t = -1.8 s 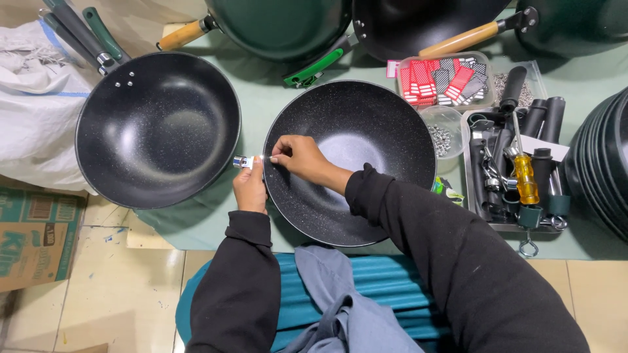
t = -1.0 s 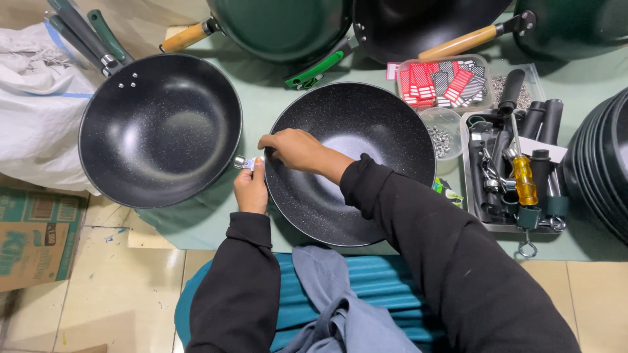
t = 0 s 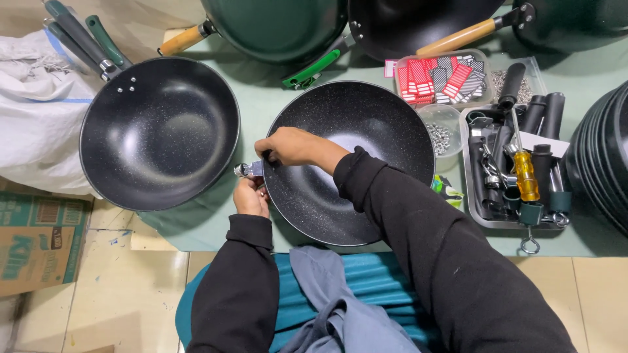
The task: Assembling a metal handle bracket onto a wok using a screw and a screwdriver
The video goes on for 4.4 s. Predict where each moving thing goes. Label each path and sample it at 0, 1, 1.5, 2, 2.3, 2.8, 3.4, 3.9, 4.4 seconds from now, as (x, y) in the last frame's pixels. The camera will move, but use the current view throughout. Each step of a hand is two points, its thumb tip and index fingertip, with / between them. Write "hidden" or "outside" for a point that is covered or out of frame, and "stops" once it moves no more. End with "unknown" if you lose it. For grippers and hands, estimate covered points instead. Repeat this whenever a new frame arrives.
left hand: (256, 180)/(257, 176) (263, 170)/(258, 160) (262, 182)/(260, 173) (266, 168)/(262, 157) (273, 160)/(263, 154) (270, 162)/(258, 155) (269, 159)/(259, 155) stops

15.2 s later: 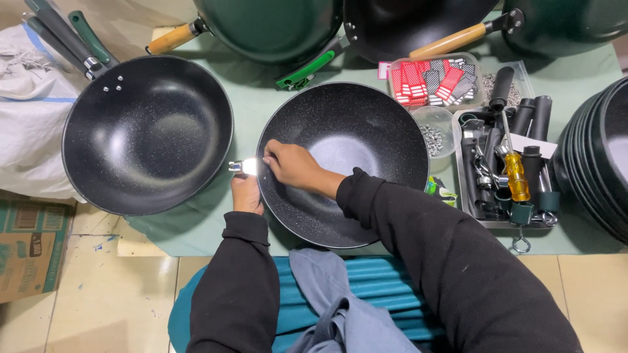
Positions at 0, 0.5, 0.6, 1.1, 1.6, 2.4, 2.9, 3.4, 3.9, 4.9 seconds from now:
metal handle bracket: (243, 167) (243, 167) (243, 166) (244, 165) (244, 166) (244, 165) (243, 166) (243, 164) (242, 165) (335, 105)
left hand: (267, 169)/(260, 164) (266, 169)/(260, 164) (266, 168)/(260, 164) (267, 166)/(259, 160) (268, 160)/(258, 154) (267, 162)/(258, 155) (267, 158)/(260, 155) (267, 159)/(260, 156) (265, 171)/(260, 159) (317, 99)/(315, 91)
right hand: (266, 158)/(269, 157) (267, 158)/(268, 158) (266, 157)/(268, 158) (269, 158)/(268, 157) (266, 158)/(268, 157) (267, 156)/(270, 158) (267, 156)/(268, 156) (265, 183)/(267, 158) (267, 207)/(268, 161) (336, 169)/(322, 121)

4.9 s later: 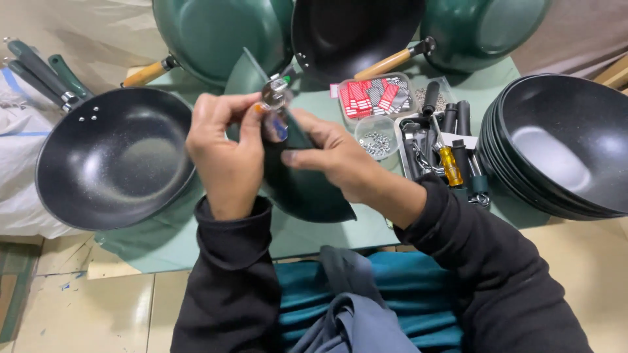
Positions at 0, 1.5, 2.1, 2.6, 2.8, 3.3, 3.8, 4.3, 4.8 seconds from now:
speckled black wok with green underside: (289, 152) (309, 163) (309, 159) (305, 162) stops
metal handle bracket: (276, 106) (364, 114) (366, 111) (362, 115) stops
left hand: (261, 102)/(258, 95) (342, 105)/(344, 108) (343, 109)/(343, 111) stops
right hand: (282, 158)/(268, 120) (356, 128)/(354, 130) (353, 122)/(352, 124) (349, 125)/(347, 125) (349, 126)/(345, 125) (349, 127)/(343, 126) (347, 125)/(345, 125) stops

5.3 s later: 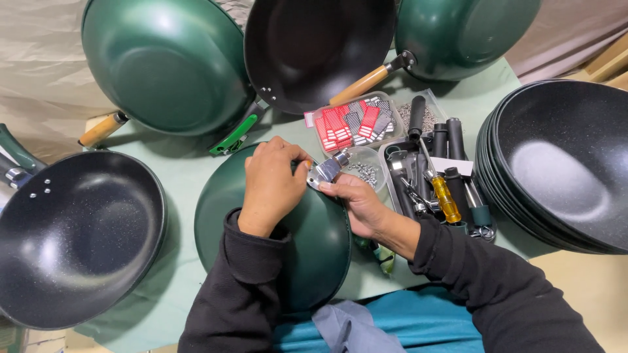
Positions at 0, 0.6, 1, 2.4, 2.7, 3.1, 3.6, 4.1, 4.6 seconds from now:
speckled black wok with green underside: (272, 227) (273, 229) (260, 233) (256, 214) (253, 212) stops
metal handle bracket: (329, 169) (328, 168) (305, 166) (166, 257) (163, 259) (161, 259) (163, 264) stops
left hand: (304, 165)/(307, 167) (307, 167)/(307, 167) (291, 189)/(289, 186) (183, 258)/(180, 252) (181, 259)/(183, 258) (179, 250)/(183, 255) (188, 248)/(183, 256) (193, 251)/(183, 256) (193, 251)/(182, 256)
right hand: (317, 184)/(317, 184) (317, 184)/(317, 184) (300, 185)/(298, 187) (201, 278)/(186, 242) (196, 280)/(186, 244) (196, 293)/(186, 261) (210, 277)/(197, 260) (347, 172)/(345, 170) (346, 172)/(346, 173)

